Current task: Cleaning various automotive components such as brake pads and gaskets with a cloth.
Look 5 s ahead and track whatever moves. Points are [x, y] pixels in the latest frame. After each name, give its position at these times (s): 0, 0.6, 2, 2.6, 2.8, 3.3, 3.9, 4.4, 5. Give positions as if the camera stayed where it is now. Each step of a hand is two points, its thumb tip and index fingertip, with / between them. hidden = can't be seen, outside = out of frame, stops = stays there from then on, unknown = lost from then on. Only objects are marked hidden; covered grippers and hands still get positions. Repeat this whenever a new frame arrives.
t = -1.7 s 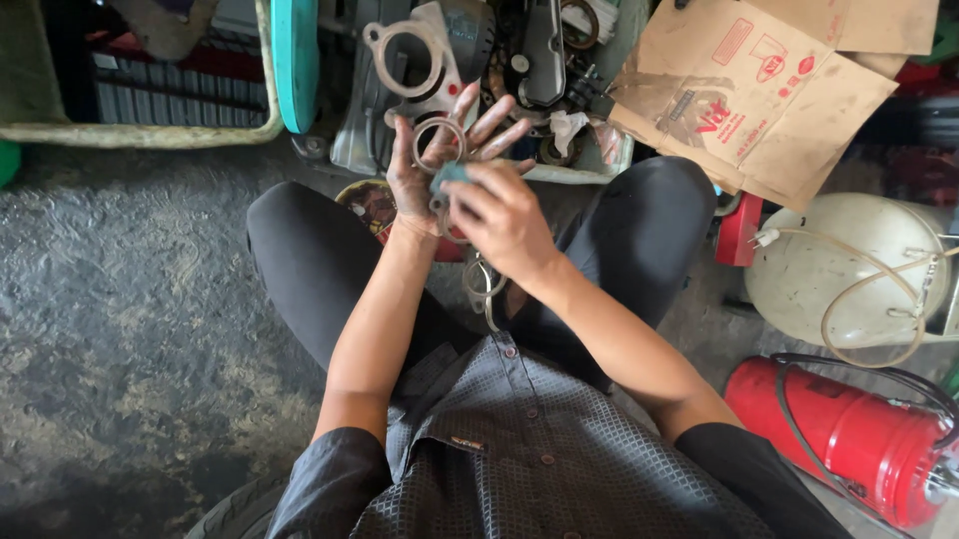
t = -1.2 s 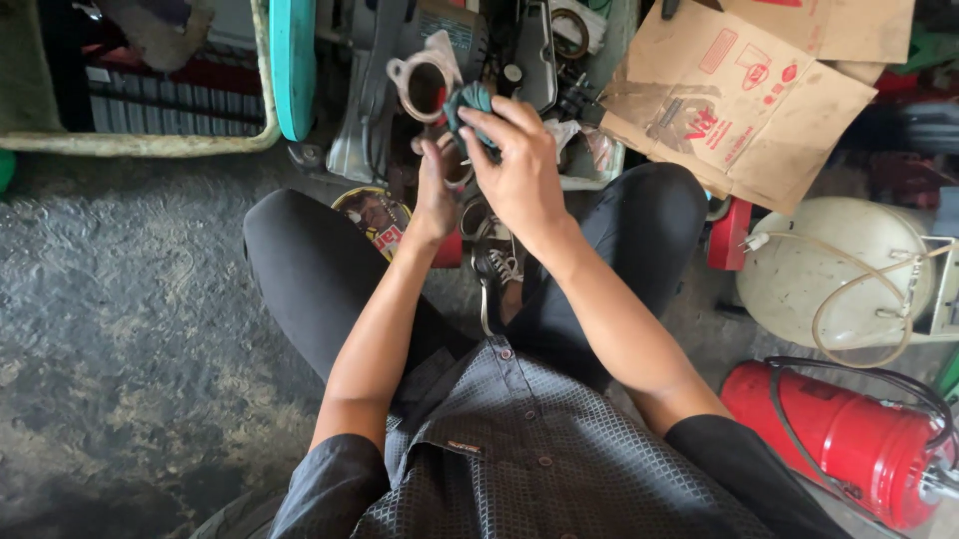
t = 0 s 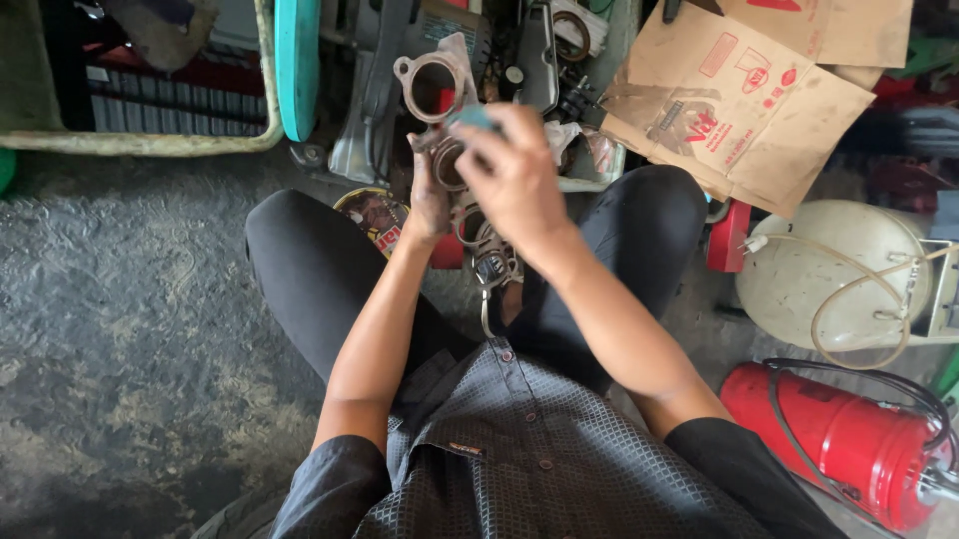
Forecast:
four-hole metal gasket: [462, 195] [467, 195] [471, 190] [454, 127] [459, 112] [473, 216] [477, 213] [471, 212] [476, 219]
teal cleaning cloth: [474, 120] [477, 120] [482, 102] [437, 160] [457, 135] [449, 140] [463, 129] [458, 137] [495, 125]
left hand: [407, 145]/[473, 134] [412, 146]/[468, 130] [404, 150]/[460, 126] [419, 160]/[461, 133] [432, 171]/[467, 145] [434, 174]/[463, 144] [445, 171]/[471, 139] [440, 163]/[470, 135] [402, 155]/[493, 176]
right hand: [461, 157]/[455, 134] [455, 164]/[444, 134] [463, 145]/[454, 120] [436, 183]/[423, 152] [439, 178]/[428, 145] [443, 178]/[425, 151] [446, 165]/[440, 142] [451, 166]/[447, 148] [484, 144]/[482, 127]

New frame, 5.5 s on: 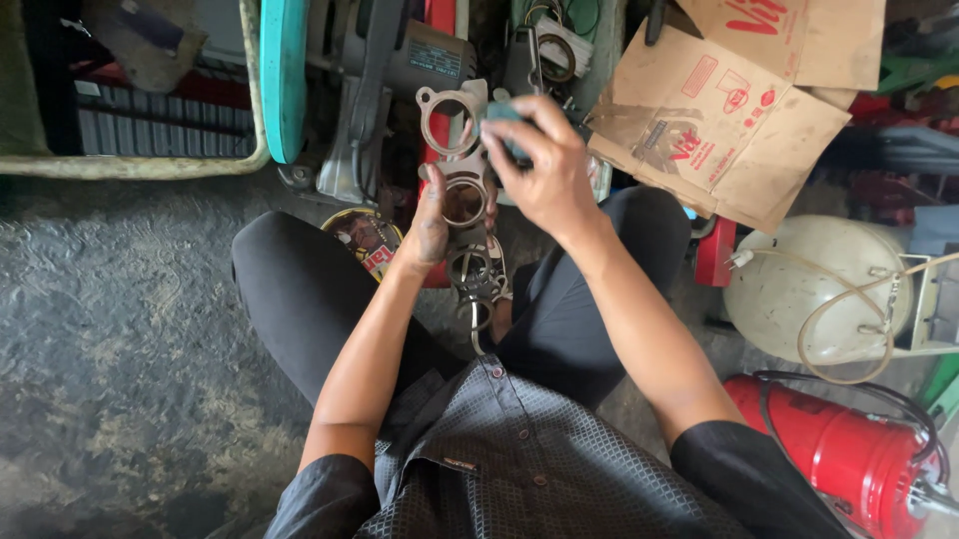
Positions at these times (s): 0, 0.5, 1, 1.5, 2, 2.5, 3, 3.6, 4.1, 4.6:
four-hole metal gasket: [470, 237] [467, 235] [468, 244] [467, 248] [466, 250] [461, 256] [451, 222] [448, 221] [455, 217] [438, 201]
teal cleaning cloth: [505, 120] [502, 124] [529, 82] [519, 119] [514, 116] [512, 141] [546, 93] [447, 200] [463, 179] [435, 216]
left hand: [424, 165]/[491, 203] [418, 165]/[487, 206] [436, 169]/[491, 219] [456, 170]/[494, 225] [460, 171]/[495, 224] [479, 180]/[492, 243] [413, 142]/[480, 193] [405, 144]/[473, 157] [393, 138]/[470, 150] [355, 135]/[442, 134]
right hand: [487, 134]/[488, 120] [482, 134]/[483, 123] [515, 91]/[515, 81] [505, 123]/[504, 110] [522, 102]/[511, 112] [502, 136]/[503, 135] [538, 90]/[545, 65] [458, 224]/[438, 201] [479, 194]/[469, 172] [440, 239]/[428, 214]

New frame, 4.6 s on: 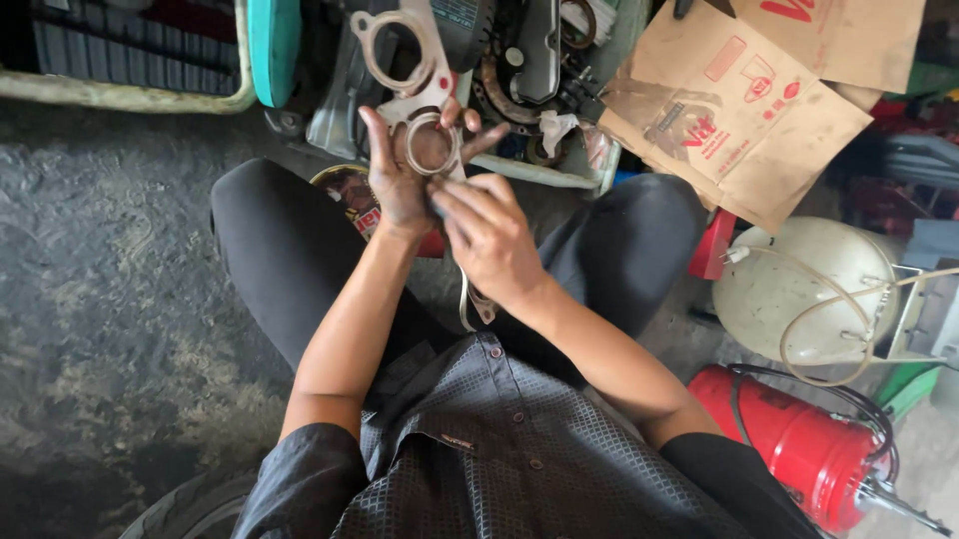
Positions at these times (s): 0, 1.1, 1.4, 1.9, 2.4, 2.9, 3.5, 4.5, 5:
four-hole metal gasket: [442, 178] [426, 171] [435, 167] [436, 169] [427, 173] [407, 155] [375, 147] [385, 145] [383, 141]
teal cleaning cloth: [439, 195] [452, 215] [451, 199] [450, 213] [459, 175] [407, 182] [453, 207] [502, 152] [472, 212]
left hand: [350, 103]/[446, 103] [332, 106]/[409, 79] [344, 108]/[430, 104] [338, 111]/[416, 97] [328, 105]/[417, 88] [289, 106]/[383, 84] [244, 110]/[317, 62] [263, 105]/[328, 58] [258, 109]/[327, 60]
right hand: [444, 219]/[431, 192] [439, 198]/[447, 193] [438, 191]/[447, 187] [445, 197]/[451, 196] [466, 160]/[477, 159] [417, 199]/[410, 177] [473, 228]/[474, 209] [497, 159]/[502, 149] [466, 230]/[465, 216]

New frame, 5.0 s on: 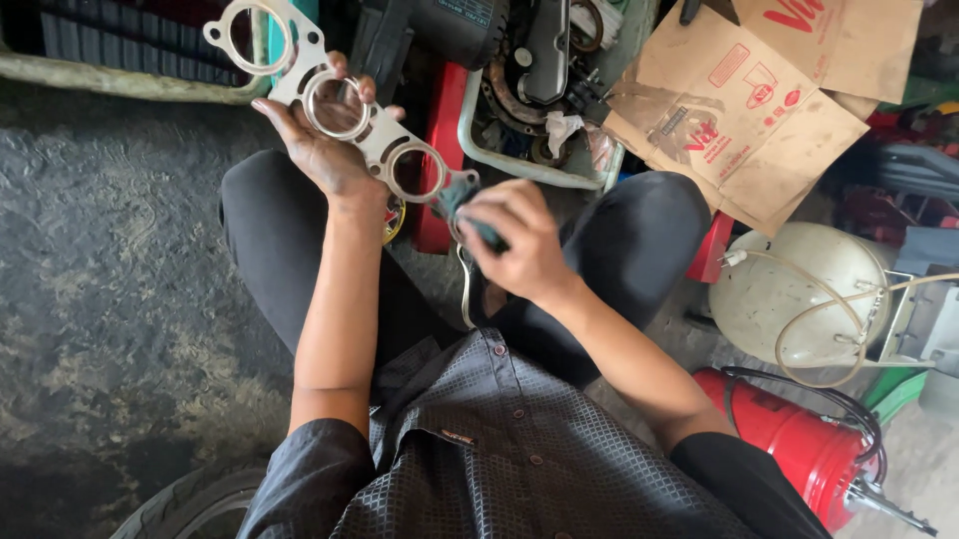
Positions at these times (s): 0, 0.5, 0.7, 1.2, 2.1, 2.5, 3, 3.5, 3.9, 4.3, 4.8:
four-hole metal gasket: [378, 139] [394, 143] [397, 133] [406, 106] [361, 127] [365, 114] [272, 135] [469, 190] [446, 166] [434, 174] [455, 153]
teal cleaning cloth: [468, 210] [446, 166] [488, 168] [491, 143] [455, 197] [529, 165] [534, 163] [549, 154] [546, 147] [534, 142] [534, 132]
left hand: [251, 105]/[322, 57] [275, 145]/[316, 88] [299, 116]/[300, 90] [392, 88]/[445, 61] [311, 104]/[383, 110] [311, 88]/[388, 100] [207, 138]/[282, 111] [468, 207]/[434, 193] [457, 189]/[417, 164] [395, 189]/[378, 172] [366, 171]/[353, 166]
right hand: [462, 228]/[461, 213] [463, 195]/[454, 167] [475, 174]/[480, 154] [498, 146]/[493, 136] [466, 202]/[462, 192] [533, 142]/[529, 133] [501, 140]/[529, 170] [534, 111]/[556, 140] [528, 106]/[553, 136] [521, 104]/[539, 132] [567, 74]/[552, 89]

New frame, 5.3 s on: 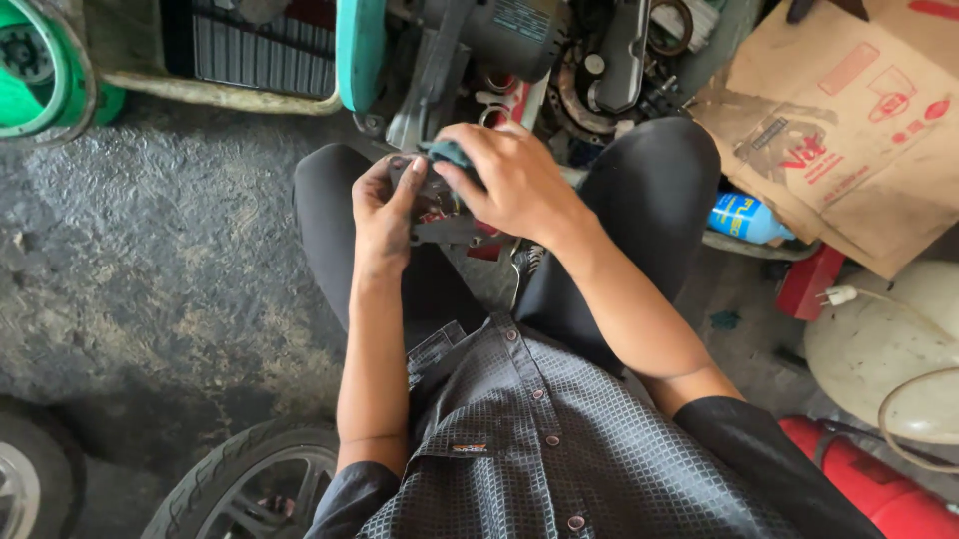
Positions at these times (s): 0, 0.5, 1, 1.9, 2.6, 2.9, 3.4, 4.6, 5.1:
teal cleaning cloth: [450, 156] [440, 168] [447, 178] [489, 123] [495, 106] [538, 71] [496, 98] [435, 146] [455, 156]
black flat gasket: [435, 210] [423, 192] [416, 179] [457, 145] [461, 140] [470, 159] [460, 166] [462, 173] [452, 168]
left hand: [418, 164]/[423, 165] [403, 156]/[407, 161] [393, 147]/[398, 155] [436, 150]/[451, 139] [454, 163]/[467, 162] [448, 162]/[463, 171] [462, 173]/[481, 170] [451, 157]/[465, 174] [423, 141]/[451, 171]
right hand: [439, 166]/[446, 143] [425, 194]/[418, 140] [432, 186]/[445, 178] [507, 86]/[459, 92] [478, 111]/[479, 119] [593, 57]/[519, 73] [507, 89]/[492, 70] [456, 165]/[440, 144] [451, 203]/[440, 184]

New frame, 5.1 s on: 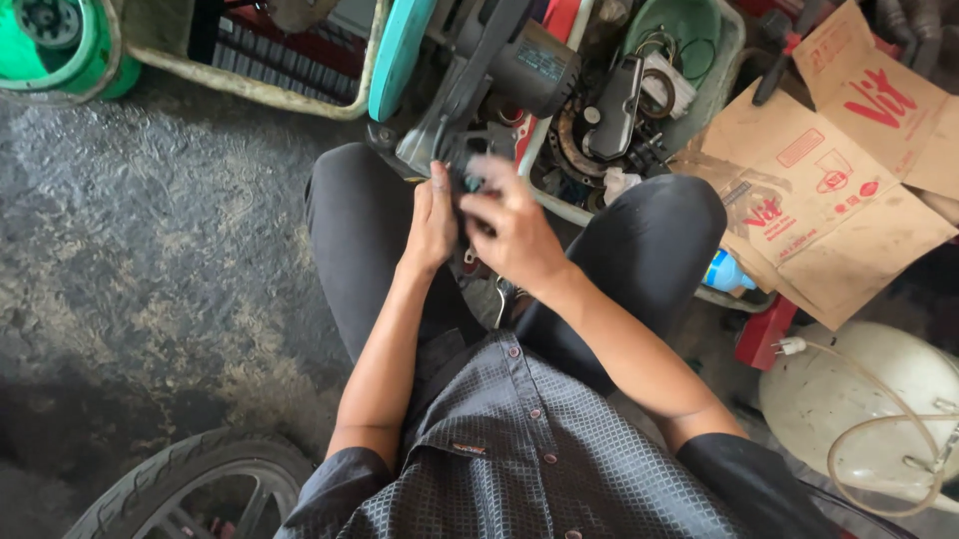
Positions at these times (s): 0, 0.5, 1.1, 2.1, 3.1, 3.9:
teal cleaning cloth: [477, 180] [451, 219] [473, 265] [501, 215] [495, 208] [462, 269]
black flat gasket: [462, 195] [448, 172] [412, 179] [495, 194] [462, 185] [427, 210]
left hand: [440, 167]/[459, 198] [404, 169]/[442, 177] [353, 179]/[401, 177] [492, 215]/[500, 190] [458, 203]/[489, 181] [449, 244]/[400, 188]
right hand: [467, 223]/[460, 203] [456, 241]/[447, 218] [473, 277]/[466, 262] [500, 233]/[504, 213] [502, 226]/[509, 211] [471, 288]/[477, 278]

